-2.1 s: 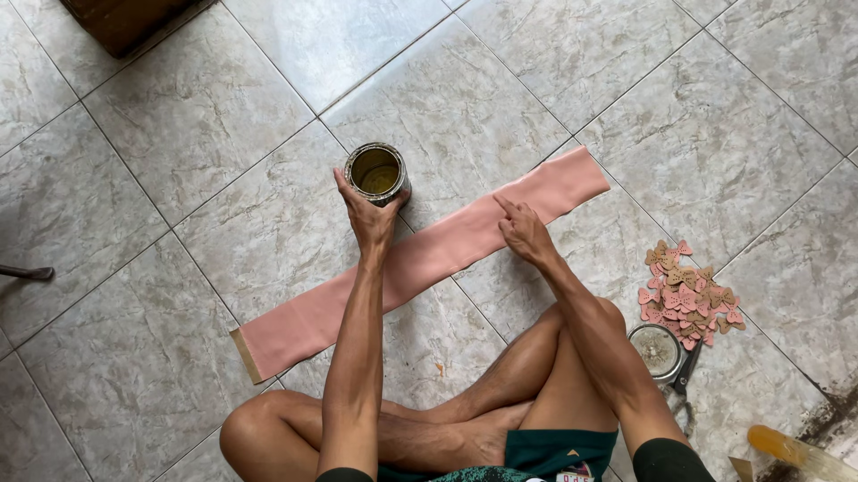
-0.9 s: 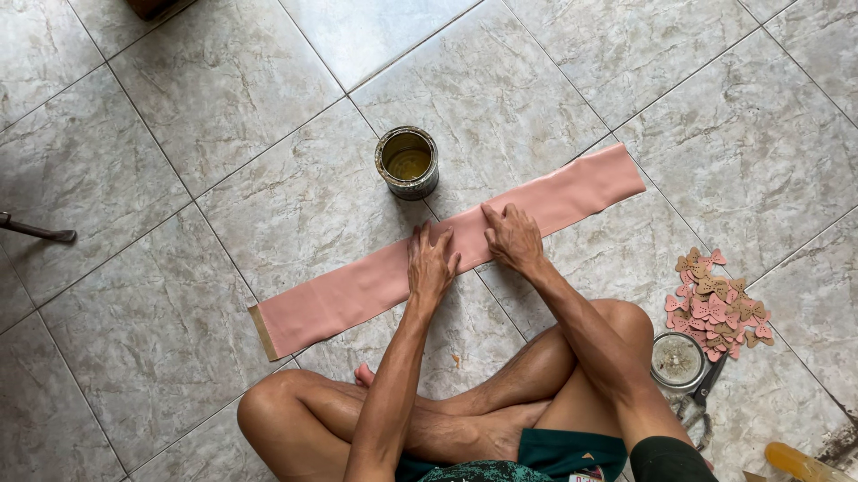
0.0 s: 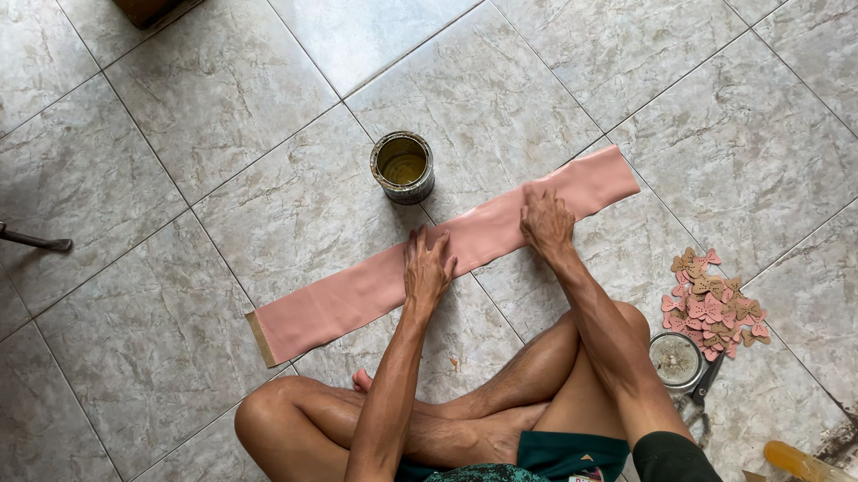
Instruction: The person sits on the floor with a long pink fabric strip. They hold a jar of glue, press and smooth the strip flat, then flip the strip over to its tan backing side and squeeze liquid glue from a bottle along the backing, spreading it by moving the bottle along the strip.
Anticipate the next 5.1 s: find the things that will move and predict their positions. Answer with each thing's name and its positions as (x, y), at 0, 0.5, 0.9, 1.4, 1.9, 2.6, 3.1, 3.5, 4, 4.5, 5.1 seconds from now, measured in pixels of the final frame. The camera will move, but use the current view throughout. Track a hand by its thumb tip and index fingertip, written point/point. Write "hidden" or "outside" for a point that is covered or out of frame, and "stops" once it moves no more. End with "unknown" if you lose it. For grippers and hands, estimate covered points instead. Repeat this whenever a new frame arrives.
open metal glue can: (402, 166) (402, 166) (402, 166) (407, 168) (440, 212) (405, 194) (361, 176) stops
left hand: (455, 260)/(446, 233) (454, 260)/(446, 233) (449, 261)/(437, 233) (420, 196)/(360, 144) (468, 268)/(429, 222) (420, 233)/(355, 188) (372, 205)/(293, 181) (369, 278)/(348, 257) (363, 281)/(344, 266) stops
right hand: (524, 207)/(531, 183) (486, 231)/(477, 211) (455, 236)/(447, 219) (432, 199)/(426, 169) (445, 234)/(449, 232) (504, 233)/(482, 223) (461, 237)/(458, 212) (453, 234)/(453, 213) (422, 252)/(424, 229) (402, 269)/(401, 244) (450, 237)/(454, 214)

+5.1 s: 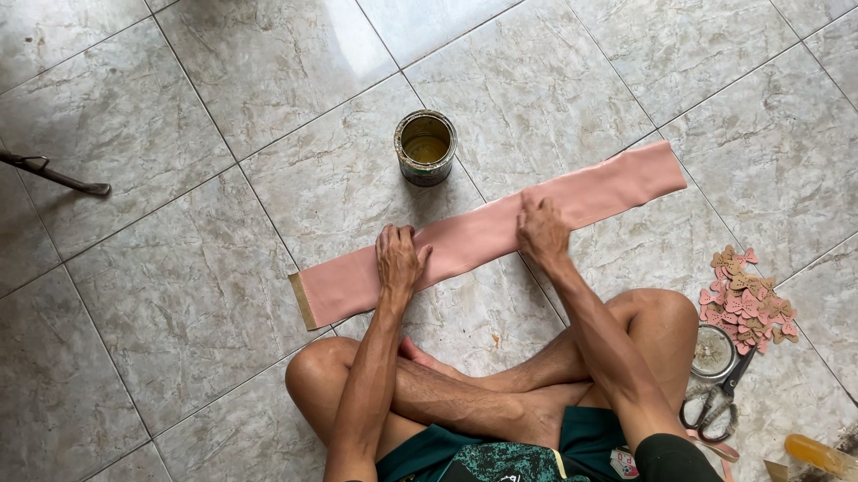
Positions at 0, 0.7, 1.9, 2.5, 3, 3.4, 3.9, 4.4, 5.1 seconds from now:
open metal glue can: (425, 146) (425, 146) (425, 146) (468, 200) (469, 222) (455, 226) (387, 160) (374, 162) (374, 162)
left hand: (428, 249)/(412, 230) (427, 251)/(411, 233) (430, 232)/(390, 201) (470, 227)/(450, 192) (479, 267)/(450, 229) (470, 270)/(427, 229) (418, 189)/(344, 158) (387, 218)/(342, 190) (382, 265)/(364, 252)
right hand: (520, 212)/(524, 190) (466, 244)/(459, 220) (521, 206)/(530, 186) (470, 219)/(465, 208) (473, 251)/(468, 242) (487, 272)/(476, 265) (537, 215)/(531, 182) (461, 249)/(462, 217) (441, 255)/(443, 226)

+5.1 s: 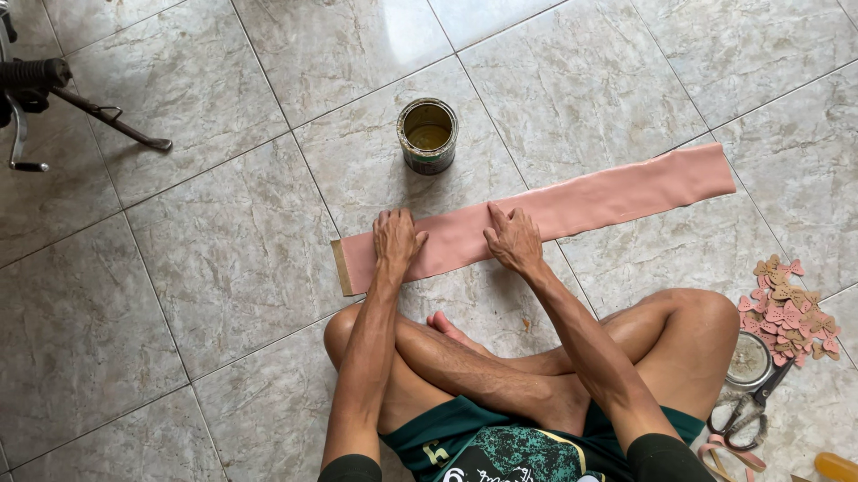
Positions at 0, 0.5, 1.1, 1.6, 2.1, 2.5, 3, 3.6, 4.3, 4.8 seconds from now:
open metal glue can: (428, 134) (428, 134) (428, 134) (428, 134) (428, 134) (428, 134) (450, 149) (486, 202) (414, 145) (397, 144)
left hand: (427, 233)/(411, 219) (424, 234)/(408, 214) (425, 234)/(409, 217) (425, 233)/(409, 218) (424, 235)/(407, 219) (429, 223)/(397, 194) (462, 182)/(423, 125) (505, 248)/(488, 212) (440, 169)/(379, 127) (410, 170)/(348, 141)
right hand: (486, 229)/(491, 202) (450, 243)/(451, 212) (502, 224)/(509, 197) (482, 228)/(478, 203) (451, 234)/(449, 209) (502, 210)/(510, 188) (490, 186)/(486, 161) (487, 230)/(491, 221) (546, 209)/(537, 173) (475, 232)/(475, 201)

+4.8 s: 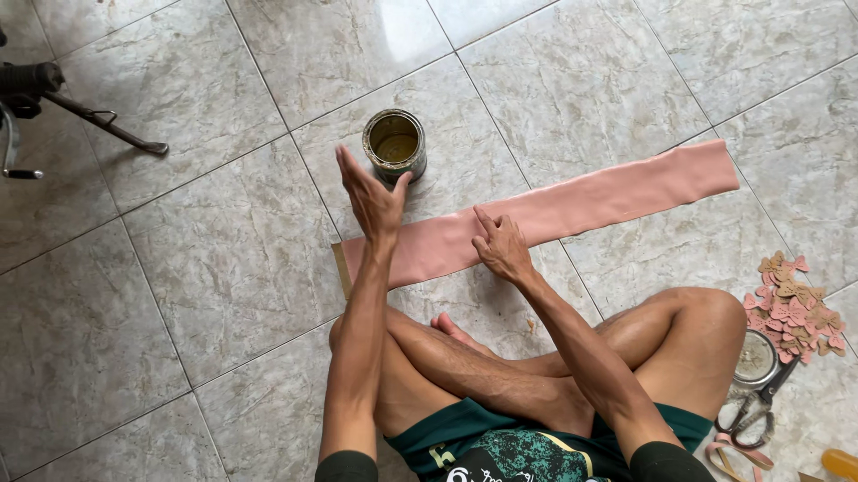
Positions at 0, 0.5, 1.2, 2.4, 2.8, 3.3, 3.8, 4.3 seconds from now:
left hand: (410, 176)/(347, 149) (403, 239)/(388, 230) (392, 238)/(378, 238) (390, 246)/(376, 239) (387, 241)/(376, 239) stops
right hand: (476, 238)/(476, 206) (460, 240)/(464, 211) (434, 254)/(431, 223) (458, 280)/(455, 252) (435, 250)/(424, 228) (409, 256)/(398, 232) (427, 250)/(418, 223) (480, 224)/(478, 201)

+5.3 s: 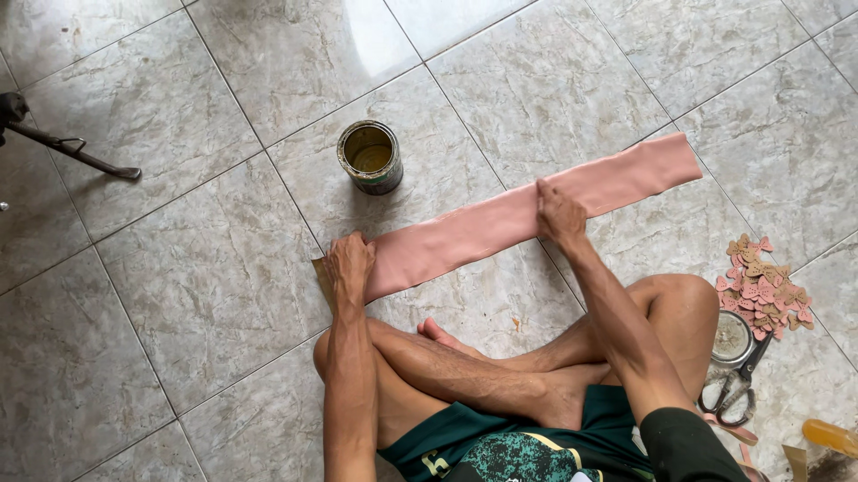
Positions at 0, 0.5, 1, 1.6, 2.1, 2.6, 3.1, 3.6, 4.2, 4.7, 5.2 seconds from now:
open metal glue can: (370, 157) (370, 157) (370, 157) (370, 157) (370, 157) (368, 170) (380, 176) stops
left hand: (373, 242)/(361, 243) (358, 261)/(347, 255) (328, 281)/(318, 277) (348, 258)/(323, 240) (362, 221)/(335, 182) (366, 230)/(338, 193) (364, 233)/(343, 196) (368, 234)/(347, 193) (347, 261)/(335, 244) (343, 272)/(338, 258) (340, 266)/(337, 254)
right hand: (538, 192)/(536, 179) (502, 267)/(502, 239) (433, 319)/(420, 293) (407, 259)/(406, 230) (358, 173)/(351, 170) (363, 180)/(368, 179) (368, 172)/(351, 176) (406, 194)/(376, 185) (423, 242)/(411, 209) (396, 269)/(381, 244) (384, 275)/(371, 249)

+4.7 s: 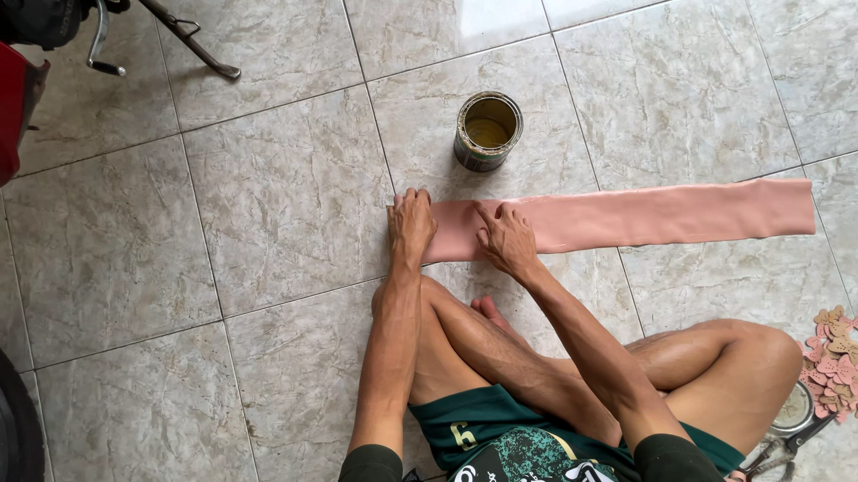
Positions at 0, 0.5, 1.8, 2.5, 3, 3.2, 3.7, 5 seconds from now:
right hand: (483, 229)/(476, 200) (469, 232)/(464, 203) (500, 282)/(486, 255) (485, 300)/(472, 263) (494, 285)/(485, 259) (503, 286)/(492, 261) (519, 282)/(514, 254) (615, 267)/(633, 246)

